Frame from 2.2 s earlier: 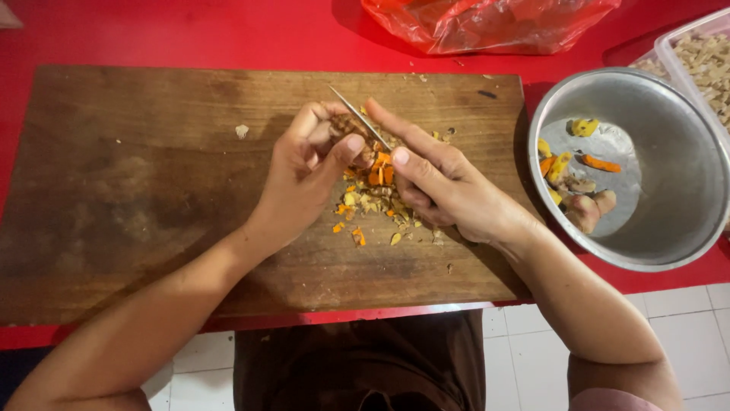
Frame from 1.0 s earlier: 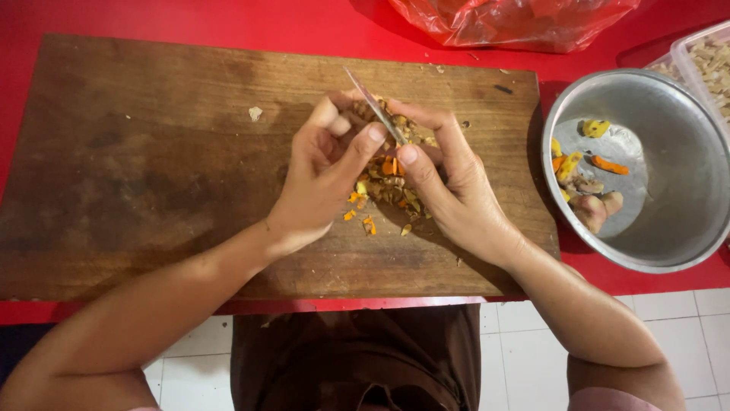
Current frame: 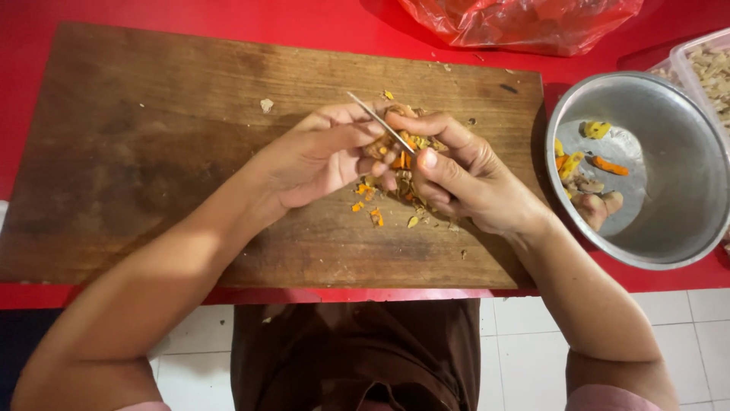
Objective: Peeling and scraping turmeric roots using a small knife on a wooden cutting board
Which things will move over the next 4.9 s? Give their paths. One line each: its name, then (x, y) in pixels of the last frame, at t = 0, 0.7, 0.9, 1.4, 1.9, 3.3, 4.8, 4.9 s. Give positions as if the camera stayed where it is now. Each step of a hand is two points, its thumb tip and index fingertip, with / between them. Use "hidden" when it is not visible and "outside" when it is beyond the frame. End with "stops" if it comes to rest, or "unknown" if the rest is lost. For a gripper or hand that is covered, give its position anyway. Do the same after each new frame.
small paring knife: (398, 138) (423, 106) (427, 99) (388, 133) (391, 133) (393, 132) (397, 129) (397, 128)
turmeric root: (388, 134) (356, 87) (358, 86) (378, 102) (375, 94) (380, 102) (375, 89) (375, 88)
left hand: (383, 137)/(410, 125) (354, 92)/(367, 68) (353, 84)/(364, 62) (364, 103)/(378, 85) (365, 109)/(369, 80) (367, 115)/(383, 106) (367, 105)/(379, 63) (368, 103)/(380, 61)
right hand: (427, 158)/(396, 122) (436, 123)/(429, 90) (438, 121)/(432, 83) (401, 155)/(392, 107) (405, 155)/(394, 110) (411, 153)/(399, 104) (410, 149)/(407, 95) (410, 149)/(405, 94)

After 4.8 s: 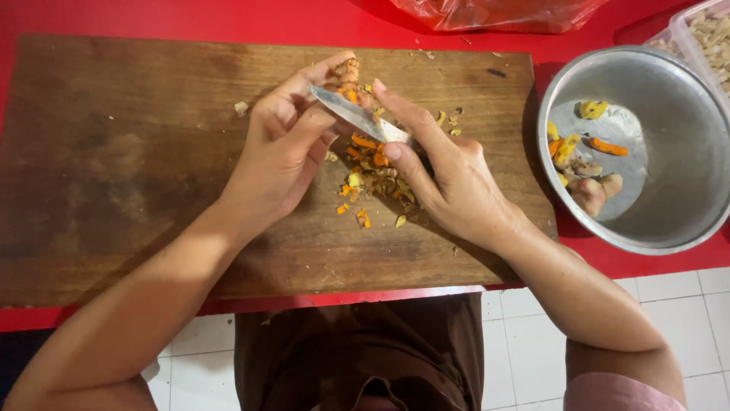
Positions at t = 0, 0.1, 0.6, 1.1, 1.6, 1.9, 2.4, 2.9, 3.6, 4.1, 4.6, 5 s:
small paring knife: (376, 129) (376, 128) (379, 129) (390, 111) (379, 120) (378, 125) (380, 130) (384, 128) (379, 122) (379, 135) (381, 133) (381, 126)
turmeric root: (350, 87) (350, 86) (363, 100) (363, 116) (345, 82) (351, 88) (368, 100) (377, 110) (347, 77) (357, 87) stops
left hand: (342, 105)/(353, 58) (343, 103)/(354, 57) (359, 126)/(367, 82) (359, 123)/(364, 100) (346, 103)/(355, 62) (353, 115)/(357, 65) (366, 130)/(373, 75) (375, 146)/(378, 92) (342, 104)/(350, 44) (347, 111)/(352, 49) (350, 116)/(348, 59) (356, 124)/(351, 77)
right hand: (391, 149)/(384, 92) (391, 149)/(382, 91) (392, 152)/(378, 102) (409, 136)/(397, 93) (396, 146)/(382, 93) (391, 147)/(384, 86) (393, 152)/(391, 87) (395, 149)/(393, 95) (398, 146)/(384, 95) (396, 155)/(381, 105) (399, 156)/(384, 110) (400, 150)/(385, 108)

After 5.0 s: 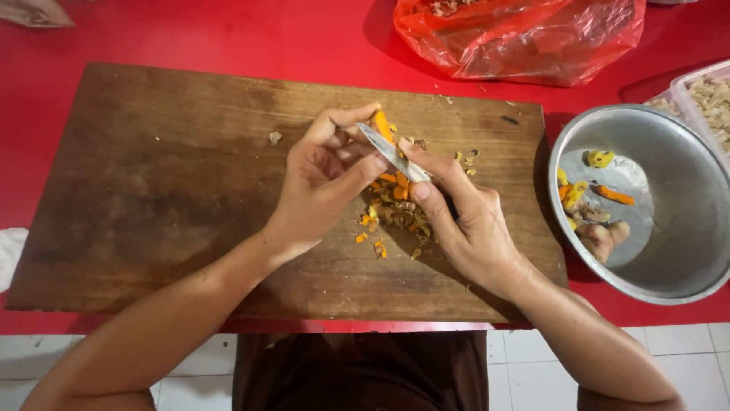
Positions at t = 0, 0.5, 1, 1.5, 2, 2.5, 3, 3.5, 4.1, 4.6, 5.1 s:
small paring knife: (405, 166) (416, 140) (407, 165) (404, 174) (407, 158) (408, 168) (404, 173) (404, 173) (403, 174) (398, 178) (395, 173)
turmeric root: (384, 130) (377, 119) (383, 124) (392, 136) (399, 147) (388, 132) (383, 131) (385, 136) (384, 135) (386, 140) (388, 140)
left hand: (384, 162)/(382, 121) (374, 139)/(380, 86) (379, 150)/(391, 96) (380, 163)/(391, 112) (391, 167)/(404, 118) (388, 161)/(394, 106) (386, 158)/(393, 102) (387, 164)/(395, 112) (384, 171)/(391, 114) (386, 176)/(392, 115) (391, 180)/(394, 119)
right hand: (422, 188)/(409, 149) (433, 173)/(425, 122) (419, 185)/(412, 132) (418, 193)/(407, 144) (428, 181)/(418, 142) (421, 188)/(411, 139) (419, 193)/(404, 144) (418, 192)/(407, 142) (417, 192)/(407, 142) (414, 200)/(406, 152) (411, 196)/(406, 155)

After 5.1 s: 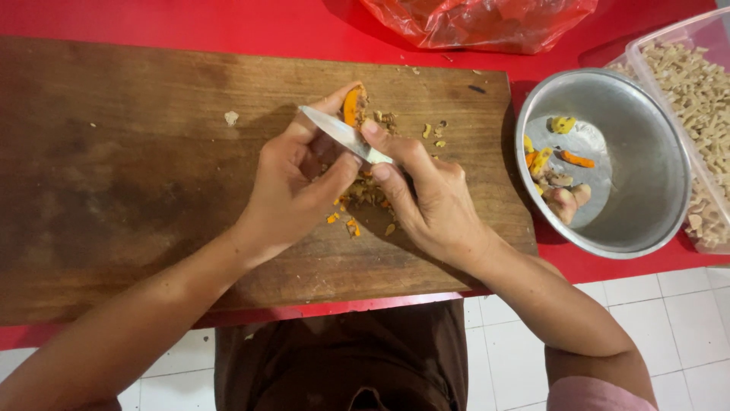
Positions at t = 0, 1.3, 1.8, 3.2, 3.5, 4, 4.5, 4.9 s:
small paring knife: (363, 147) (373, 131) (376, 137) (368, 147) (368, 145) (366, 145) (367, 147) (367, 137)
turmeric root: (352, 112) (365, 144) (355, 119) (344, 100) (346, 104) (348, 106) (350, 112) (357, 123)
left hand: (359, 154)/(358, 89) (370, 163)/(376, 157) (354, 149)/(361, 99) (351, 140)/(353, 72) (354, 144)/(358, 86) (356, 144)/(370, 107) (355, 149)/(370, 102) (359, 154)/(376, 127)
right hand: (381, 171)/(373, 127) (398, 152)/(388, 109) (390, 158)/(392, 94) (386, 169)/(367, 123) (387, 169)/(367, 128) (386, 169)/(366, 126) (386, 168)/(372, 118) (389, 161)/(376, 117)

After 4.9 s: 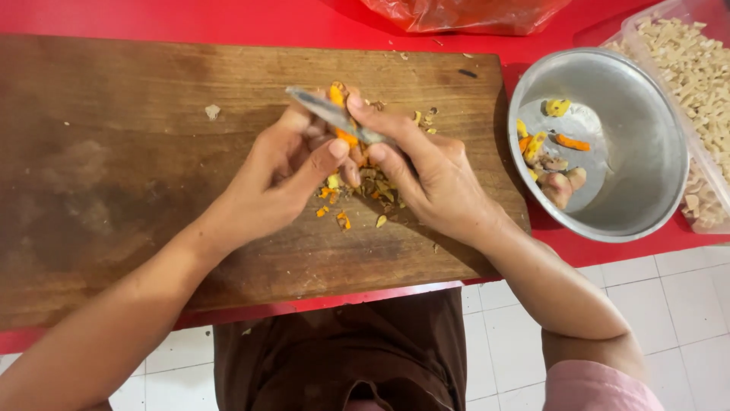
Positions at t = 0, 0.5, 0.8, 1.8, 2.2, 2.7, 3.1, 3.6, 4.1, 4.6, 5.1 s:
small paring knife: (354, 128) (358, 134) (356, 140) (357, 129) (354, 130) (367, 108) (343, 131) (343, 129) (353, 123) (338, 131) (340, 135)
turmeric root: (341, 113) (333, 96) (336, 104) (339, 105) (339, 110) (336, 115) (333, 115) (338, 135) (306, 79) (311, 88) (311, 97)
left hand: (344, 146)/(361, 117) (335, 131)/(350, 81) (342, 138)/(356, 82) (333, 136)/(357, 137) (345, 146)/(343, 151) (345, 139)/(366, 134) (337, 127)/(346, 145) (344, 144)/(337, 171) (313, 91)/(326, 63) (312, 102)/(315, 77) (313, 112)/(312, 79)
right hand: (377, 151)/(361, 107) (379, 155)/(360, 101) (378, 160)/(358, 106) (378, 146)/(361, 96) (378, 150)/(359, 106) (391, 136)/(377, 84) (367, 152)/(354, 100) (369, 151)/(359, 113) (374, 146)/(363, 96) (367, 153)/(349, 107) (366, 159)/(346, 109)

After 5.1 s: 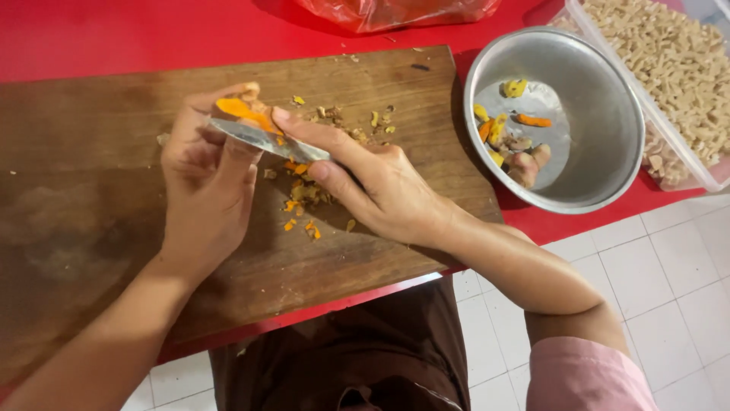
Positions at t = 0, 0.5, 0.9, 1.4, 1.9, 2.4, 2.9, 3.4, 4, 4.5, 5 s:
small paring knife: (287, 148) (285, 149) (291, 141) (292, 146) (289, 135) (331, 85) (290, 151) (283, 148) (286, 147) (288, 145) (294, 142)
turmeric root: (251, 115) (250, 119) (260, 117) (275, 126) (280, 130) (275, 128) (248, 104) (257, 110) (263, 118) (268, 120) (271, 122)
left hand: (253, 131)/(251, 97) (253, 138)/(247, 103) (265, 140)/(272, 109) (279, 146)/(286, 117) (281, 144)/(289, 126) (274, 136)/(297, 114) (242, 107)/(259, 83) (251, 117)/(261, 100) (267, 135)/(278, 127) (272, 146)/(278, 148) (276, 141)/(285, 149)
right hand: (317, 168)/(289, 122) (316, 170)/(291, 128) (318, 163)/(303, 117) (318, 166)/(303, 129) (316, 159)/(304, 133) (350, 116)/(335, 92) (314, 169)/(297, 111) (309, 165)/(287, 120) (310, 167)/(298, 130) (310, 162)/(295, 121) (319, 158)/(303, 96)

